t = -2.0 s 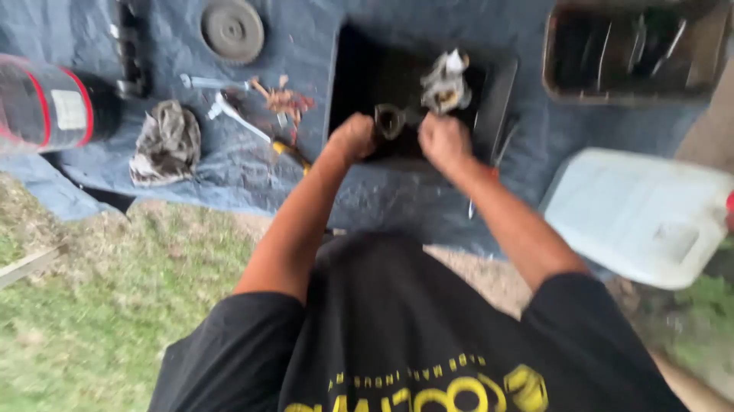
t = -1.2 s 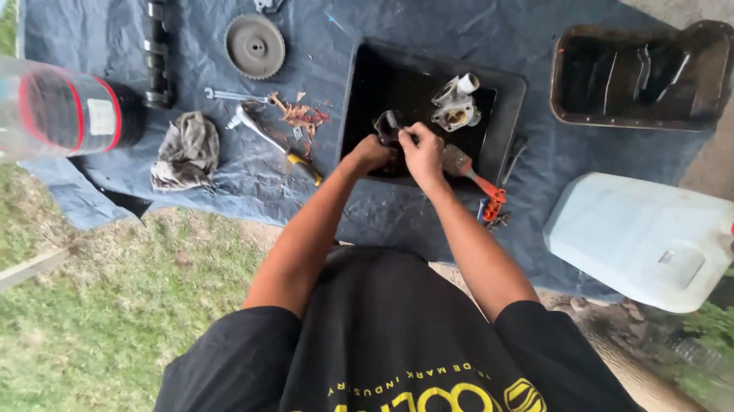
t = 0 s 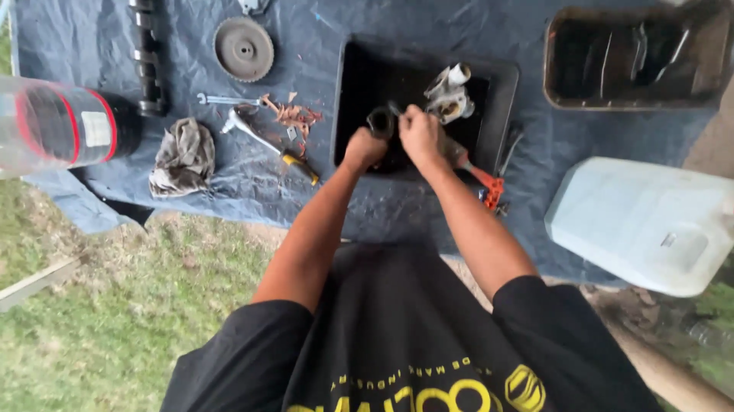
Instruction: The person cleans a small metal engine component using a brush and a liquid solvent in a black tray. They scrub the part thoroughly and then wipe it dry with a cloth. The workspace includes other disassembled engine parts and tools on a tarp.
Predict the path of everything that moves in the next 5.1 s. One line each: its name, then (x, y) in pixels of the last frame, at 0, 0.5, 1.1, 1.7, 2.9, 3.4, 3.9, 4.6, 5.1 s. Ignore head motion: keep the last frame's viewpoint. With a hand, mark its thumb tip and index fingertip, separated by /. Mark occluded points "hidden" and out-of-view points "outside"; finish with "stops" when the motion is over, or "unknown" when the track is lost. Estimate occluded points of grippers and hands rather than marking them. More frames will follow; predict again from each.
small dark wire brush: (397, 112) (403, 109) (394, 121) (397, 115) (387, 118) (399, 113) (388, 127) (390, 126) (397, 121)
right hand: (403, 116)/(405, 123) (407, 114)/(411, 120) (393, 120)/(401, 126) (402, 122)/(408, 126) (394, 125)/(397, 125) (407, 118)/(409, 122) (389, 132)/(393, 137) (390, 128)/(395, 137) (397, 118)/(402, 127)

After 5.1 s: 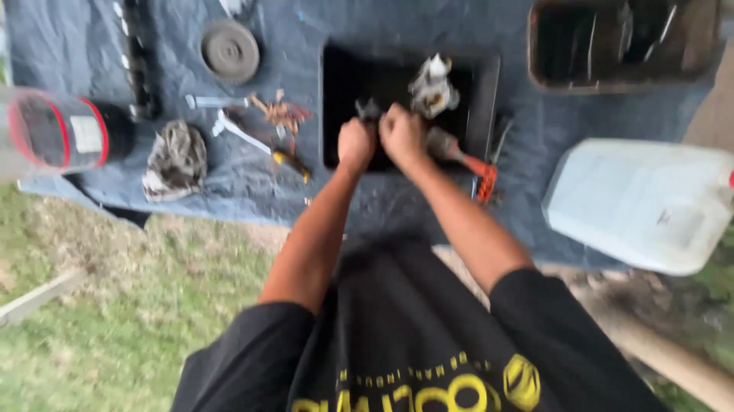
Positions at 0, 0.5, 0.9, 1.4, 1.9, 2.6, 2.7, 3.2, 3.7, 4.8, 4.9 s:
small dark metal flanged pipe fitting: (368, 112) (370, 121) (370, 119) (374, 115) (370, 118) (378, 124) (379, 121) (388, 120) (385, 121) (392, 128) (400, 119)
small dark wire brush: (383, 118) (402, 114) (404, 118) (398, 130) (404, 131) (394, 136) (395, 134) (401, 124) (400, 122) (406, 125) (414, 112)
left hand: (368, 127)/(367, 137) (370, 128)/(363, 139) (369, 125)/(363, 137) (364, 115)/(355, 139) (357, 111)/(361, 106) (393, 144)/(366, 108) (389, 147)/(374, 105) (392, 146)/(395, 106) (385, 141)/(391, 116) (386, 160)/(404, 138) (397, 146)/(411, 107)
right hand: (382, 115)/(389, 123) (409, 121)/(412, 129) (411, 123)/(415, 130) (404, 136)/(408, 136) (408, 138)/(412, 136) (400, 137)/(398, 133) (398, 137)/(395, 134) (406, 128)/(410, 128) (410, 128)/(416, 131) (418, 127)/(416, 125) (421, 114)/(422, 113)

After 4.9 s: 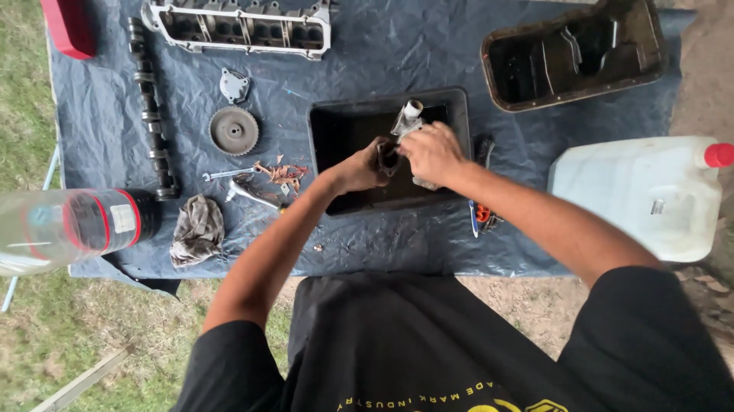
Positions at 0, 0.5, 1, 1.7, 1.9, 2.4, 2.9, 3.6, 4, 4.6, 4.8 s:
small dark metal flanged pipe fitting: (387, 157) (378, 167) (379, 139) (377, 162) (381, 170) (382, 154) (380, 178) (374, 146) (385, 151) (380, 150) (382, 143)
small dark wire brush: (397, 149) (391, 165) (392, 133) (388, 155) (390, 162) (392, 174) (387, 168) (422, 144) (402, 147) (387, 165) (392, 161)
left hand: (387, 180)/(394, 145) (387, 186)/(378, 154) (378, 162)/(380, 127) (379, 188)/(386, 157) (383, 200)/(392, 171) (384, 177)/(373, 133) (371, 207)/(369, 198) (388, 163)/(375, 128) (365, 132)/(390, 131) (371, 133)/(393, 131) (374, 129)/(393, 128)
right hand: (403, 148)/(405, 148) (393, 165)/(398, 170) (398, 142)/(399, 145) (387, 156)/(396, 155) (389, 167)/(398, 158) (391, 170)/(390, 182) (392, 164)/(397, 165) (422, 144)/(415, 161) (412, 157)/(417, 154) (386, 164)/(395, 183) (387, 157)/(390, 173)

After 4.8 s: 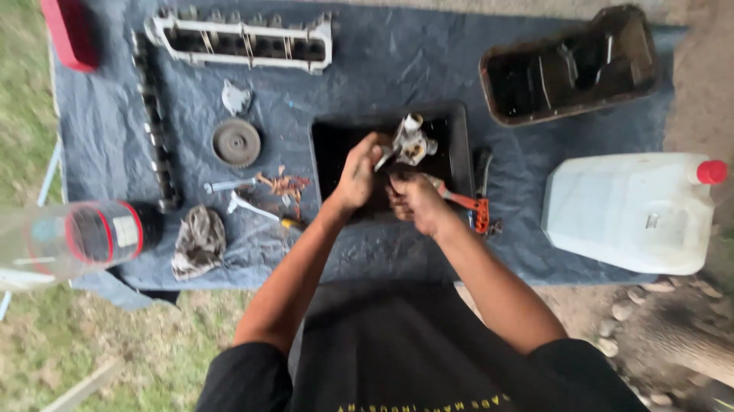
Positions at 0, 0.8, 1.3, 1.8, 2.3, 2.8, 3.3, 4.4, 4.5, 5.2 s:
small dark metal flanged pipe fitting: (383, 160) (386, 153) (383, 136) (367, 163) (382, 170) (402, 185) (386, 181) (385, 193) (382, 192) (375, 172)
small dark wire brush: (392, 177) (397, 166) (423, 152) (410, 175) (428, 167) (435, 174) (425, 179) (413, 187) (411, 192) (405, 180)
left hand: (376, 147)/(394, 145) (381, 143)/(393, 146) (366, 133)/(381, 128) (373, 166)/(368, 149) (383, 181)/(385, 149) (396, 199)/(401, 168) (404, 195)/(401, 173) (393, 213)/(385, 197) (391, 212)/(379, 198) (370, 175)/(376, 160)
right hand: (388, 173)/(390, 189) (392, 162)/(404, 171) (422, 160)/(425, 165) (416, 182)/(411, 184) (424, 178)/(420, 179) (419, 181)/(434, 181) (446, 202)/(438, 186) (424, 186)/(419, 188) (437, 186)/(434, 191) (416, 184)/(418, 181)

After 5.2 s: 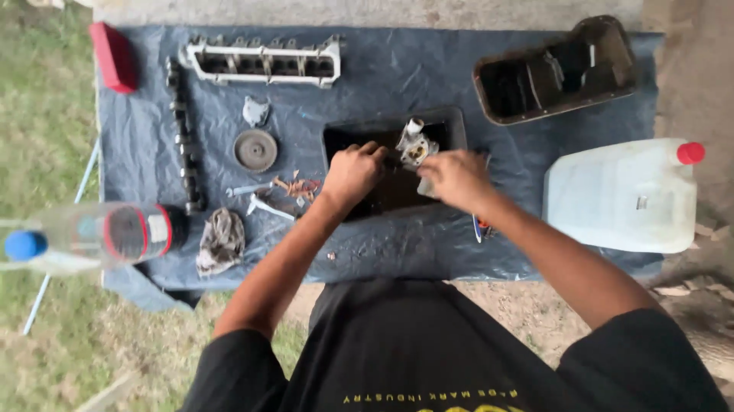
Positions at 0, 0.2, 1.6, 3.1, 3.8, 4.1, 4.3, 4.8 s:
small dark metal flanged pipe fitting: (383, 164) (387, 165) (419, 187) (420, 192) (426, 149) (425, 149) (408, 157) (431, 169)
small dark wire brush: (411, 168) (414, 168) (455, 179) (437, 195) (438, 162) (435, 164) (435, 158) (438, 180)
left hand: (379, 167)/(383, 153) (397, 180)/(384, 165) (440, 207)/(416, 195) (429, 182)/(419, 185) (417, 145)/(418, 147) (424, 149)/(421, 147) (422, 171)/(402, 167) (434, 156)/(428, 159)
right hand: (421, 171)/(422, 169) (431, 174)/(428, 170) (469, 182)/(478, 179) (435, 192)/(445, 208) (442, 163)/(454, 175) (432, 161)/(441, 181) (439, 157)/(445, 160) (445, 183)/(446, 201)

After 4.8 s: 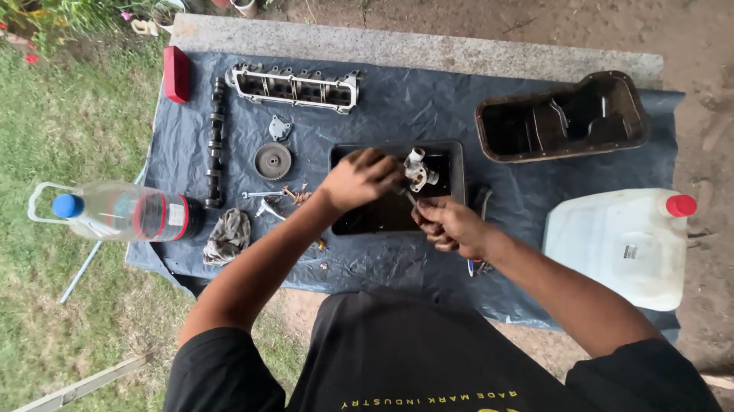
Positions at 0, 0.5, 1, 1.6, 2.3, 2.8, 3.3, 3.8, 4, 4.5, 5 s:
small dark metal flanged pipe fitting: (397, 183) (388, 176) (399, 191) (390, 182) (379, 198) (402, 184) (381, 188) (393, 189) (396, 193) (398, 173) (387, 179)
small dark wire brush: (412, 199) (414, 189) (422, 192) (412, 183) (403, 200) (418, 203) (407, 185) (408, 197) (412, 193) (412, 179) (413, 178)
left hand: (400, 172)/(395, 175) (386, 160)/(382, 165) (401, 203)/(396, 189) (391, 193)/(384, 176) (381, 201)/(381, 186) (406, 168)/(404, 168) (393, 198)/(389, 189) (400, 179)/(396, 176) (394, 201)/(388, 190) (392, 169)/(393, 171) (395, 196)/(392, 190)
right hand: (418, 202)/(417, 219) (427, 196)/(422, 208) (435, 194)/(429, 187) (427, 185)/(420, 179) (407, 199)/(410, 219) (421, 195)/(415, 215) (414, 188)/(421, 188) (408, 197)/(417, 211) (417, 197)/(424, 201) (416, 182)/(419, 187) (429, 187)/(421, 178)

